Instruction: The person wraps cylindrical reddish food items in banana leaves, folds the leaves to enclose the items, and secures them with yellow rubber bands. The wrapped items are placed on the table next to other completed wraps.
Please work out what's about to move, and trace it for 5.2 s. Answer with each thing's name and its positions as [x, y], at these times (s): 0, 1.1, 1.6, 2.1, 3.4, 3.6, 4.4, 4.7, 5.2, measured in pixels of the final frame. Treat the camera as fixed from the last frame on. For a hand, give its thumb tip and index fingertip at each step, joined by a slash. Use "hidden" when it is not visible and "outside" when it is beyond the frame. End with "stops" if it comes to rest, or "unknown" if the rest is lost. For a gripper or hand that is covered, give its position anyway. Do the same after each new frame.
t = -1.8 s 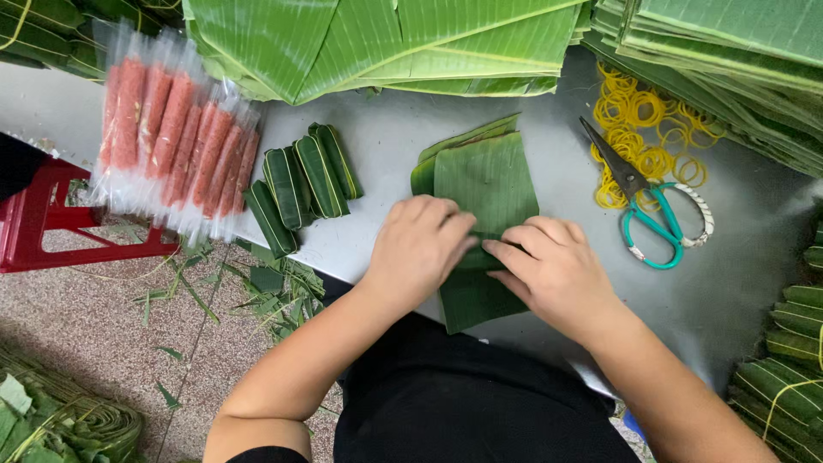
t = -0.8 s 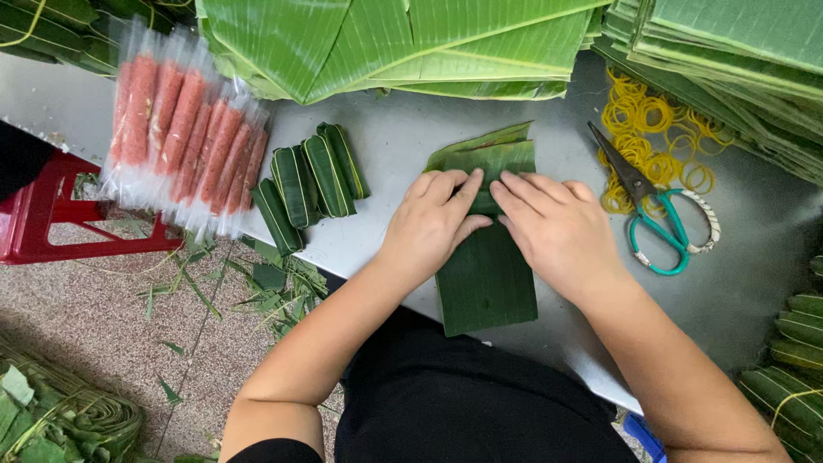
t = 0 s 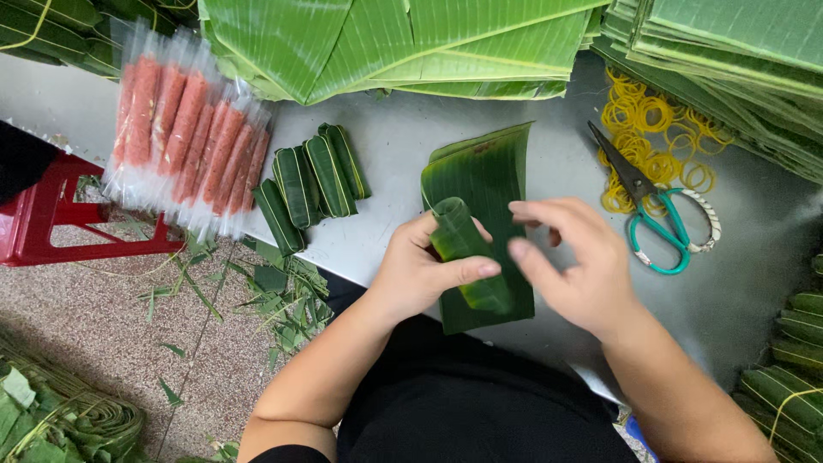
dark green banana leaf wrap: [468, 255] [504, 305] [495, 276] [523, 295] [507, 285] [502, 291] [473, 245] [454, 291] [450, 272]
yellow rubber band: hidden hidden hidden hidden hidden hidden [500, 270] [490, 258] [473, 236]
left hand: [493, 268]/[485, 237] [503, 311]/[515, 269] [494, 303]/[504, 235] [520, 336]/[520, 240] [500, 329]/[499, 238] [497, 343]/[502, 244] [482, 295]/[459, 195] [466, 282]/[465, 219] [474, 274]/[470, 202]
right hand: [505, 253]/[506, 210] [494, 320]/[486, 287] [499, 297]/[494, 257] [530, 248]/[518, 254] [675, 152]/[685, 135] [686, 152]/[683, 144] [509, 309]/[505, 305] [484, 306]/[488, 304] [455, 311]/[465, 243]

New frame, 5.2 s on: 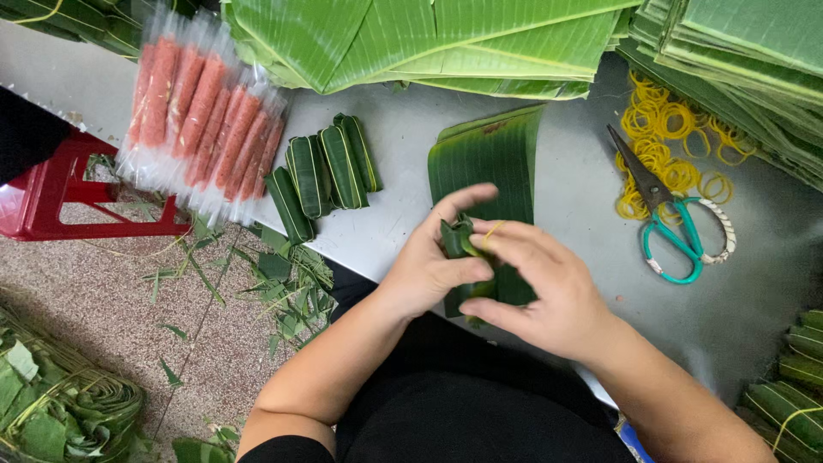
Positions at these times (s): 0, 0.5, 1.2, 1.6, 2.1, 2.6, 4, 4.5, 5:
dark green banana leaf wrap: [464, 268] [459, 280] [524, 262] [511, 270] [511, 288] [511, 303] [486, 244] [463, 264] [480, 268]
yellow rubber band: [490, 233] [504, 229] [548, 217] [532, 236] [500, 273] [514, 241] [475, 255] [507, 254] [500, 277]
left hand: [489, 271]/[487, 198] [446, 262]/[505, 216] [510, 333]/[501, 197] [503, 329]/[513, 232] [473, 305]/[527, 271] [487, 350]/[514, 247] [490, 310]/[489, 202] [501, 291]/[432, 221] [495, 320]/[487, 207]
right hand: [468, 307]/[482, 239] [483, 317]/[488, 244] [520, 314]/[532, 223] [507, 330]/[505, 252] [487, 319]/[481, 297] [526, 264]/[511, 238] [496, 301]/[492, 294] [526, 259]/[513, 202] [494, 290]/[477, 247]

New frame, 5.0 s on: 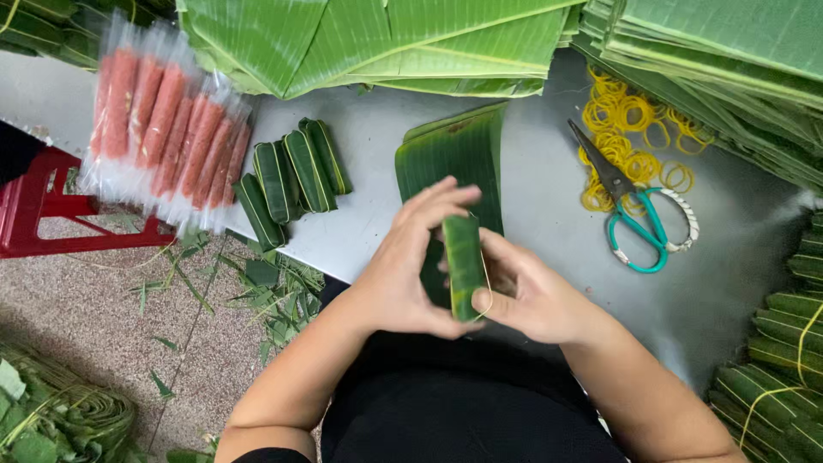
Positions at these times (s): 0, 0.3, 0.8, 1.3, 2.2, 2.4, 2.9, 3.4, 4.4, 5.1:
dark green banana leaf wrap: [464, 268] [457, 321] [266, 184] [263, 190] stops
rectangular banana leaf wrapper: [451, 180] [451, 180] [475, 200] [459, 207] [457, 222] stops
light green banana leaf piece: [360, 41] [360, 41] [360, 41] [360, 41] [363, 41] [407, 15] [403, 63] [396, 62] [13, 408] [340, 159]
yellow rubber band: [482, 277] [458, 322] [269, 185] stops
left hand: [477, 319]/[467, 207] [434, 371]/[483, 263] [277, 230]/[247, 150] [440, 234]/[414, 171] [335, 151]/[285, 95] [346, 92]/[300, 8] [330, 112]/[349, 43] [289, 119]/[316, 89] [84, 253]/[43, 233] [361, 156]/[399, 168]
right hand: [477, 289]/[460, 246] [482, 275]/[472, 285] [459, 316]/[446, 265] [506, 296]/[500, 265] [407, 109]/[382, 76] [448, 63]/[424, 32] [414, 143]/[380, 128] [454, 114]/[428, 69] unknown

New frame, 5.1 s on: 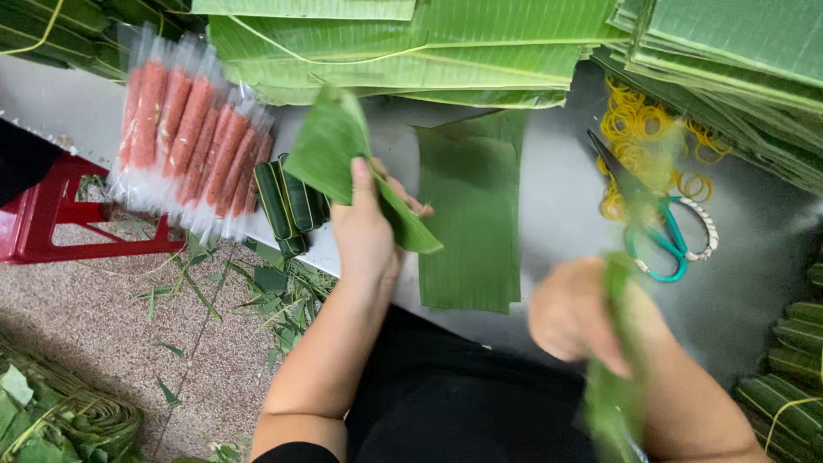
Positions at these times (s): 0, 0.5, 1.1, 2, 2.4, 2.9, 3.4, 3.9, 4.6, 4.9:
light green banana leaf piece: [350, 167] [501, 277] [489, 320] [470, 226] [477, 224] [479, 223] [478, 226] [475, 218] [470, 202] [466, 227]
reddish sausage in plastic sleeve: hidden hidden hidden [136, 95] [345, 211] [470, 252] [472, 256] hidden hidden hidden
left hand: [371, 164]/[408, 174] [494, 266]/[520, 250] [497, 320]/[498, 310] [165, 120]/[140, 115] [353, 236]/[338, 231] [426, 243]/[448, 251] [461, 283]/[458, 258] [459, 260]/[460, 234] [461, 284]/[472, 266] [448, 302]/[461, 284]
right hand: [575, 271]/[549, 288] [524, 280]/[510, 240] [492, 284]/[525, 287] [458, 286]/[441, 263] [472, 286]/[462, 254] [521, 258]/[509, 276] [493, 287]/[491, 258] [482, 258]/[479, 232] [483, 233]/[475, 209] [473, 254]/[467, 229]

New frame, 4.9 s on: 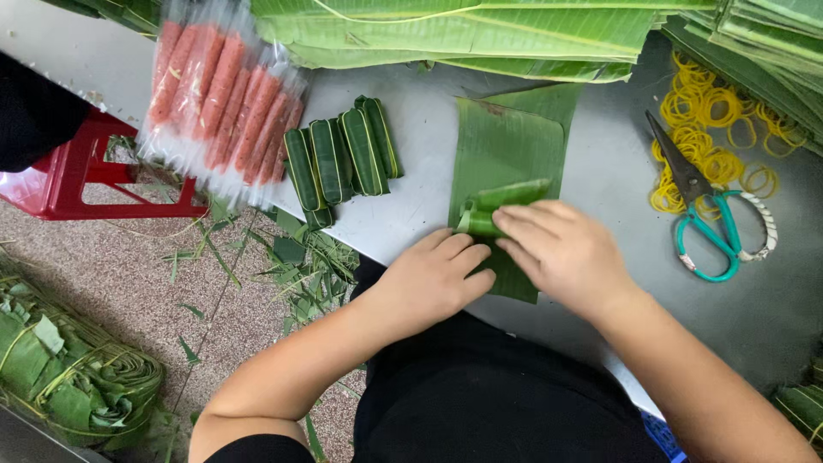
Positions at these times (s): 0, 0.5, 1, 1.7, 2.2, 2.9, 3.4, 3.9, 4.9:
rectangular banana leaf wrapper: [505, 167] [505, 167] [504, 206] [542, 224] [563, 204] [592, 174] [629, 144] [711, 133] hidden
left hand: [473, 288]/[488, 270] [484, 291]/[494, 272] [495, 222]/[505, 193] [491, 253]/[496, 228] [491, 239]/[498, 213] [535, 202]/[532, 159] [571, 177]/[575, 138] [592, 209]/[612, 121] [541, 237]/[580, 244]
right hand: [503, 240]/[500, 214] [510, 271]/[500, 228] [515, 237]/[522, 214] [515, 258]/[517, 228] [523, 240]/[522, 207] [555, 209]/[578, 138] [570, 218]/[594, 151] [584, 225]/[632, 145] [558, 243]/[561, 222]

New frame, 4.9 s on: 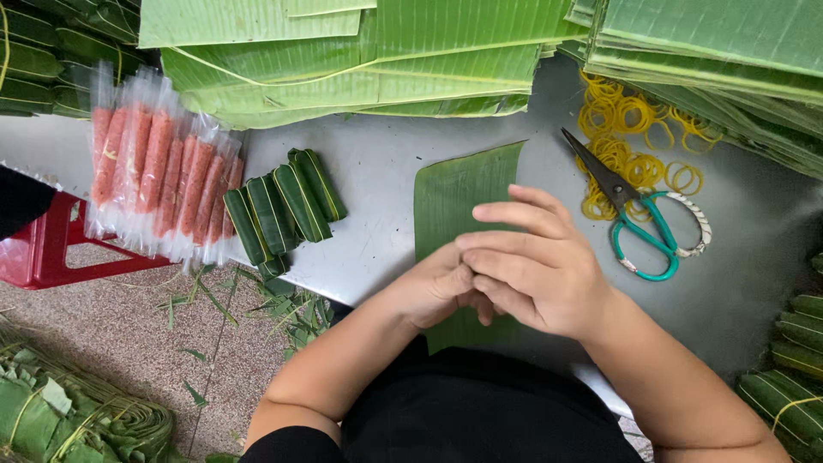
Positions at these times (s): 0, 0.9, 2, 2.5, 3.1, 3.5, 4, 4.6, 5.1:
rectangular banana leaf wrapper: hidden [506, 285] [464, 271] [448, 282] [449, 247] [363, 237] [448, 243] [382, 277] [242, 217]
yellow rubber band: hidden hidden hidden [494, 256] [448, 251] [425, 273] [439, 255] [382, 277] [238, 222]
left hand: [461, 271]/[515, 262] [485, 310]/[508, 253] [467, 327]/[459, 219] [432, 338]/[467, 227] [458, 306]/[446, 205] [411, 280]/[325, 193] [482, 285]/[414, 200] [397, 326]/[368, 224] [263, 256]/[216, 190]
right hand: [475, 275]/[470, 257] [525, 255]/[511, 246] [615, 174]/[621, 171] [499, 249]/[496, 251] [472, 302]/[478, 297] [539, 308]/[489, 302] [471, 296]/[451, 251] [474, 221]/[471, 209] [431, 51]/outside

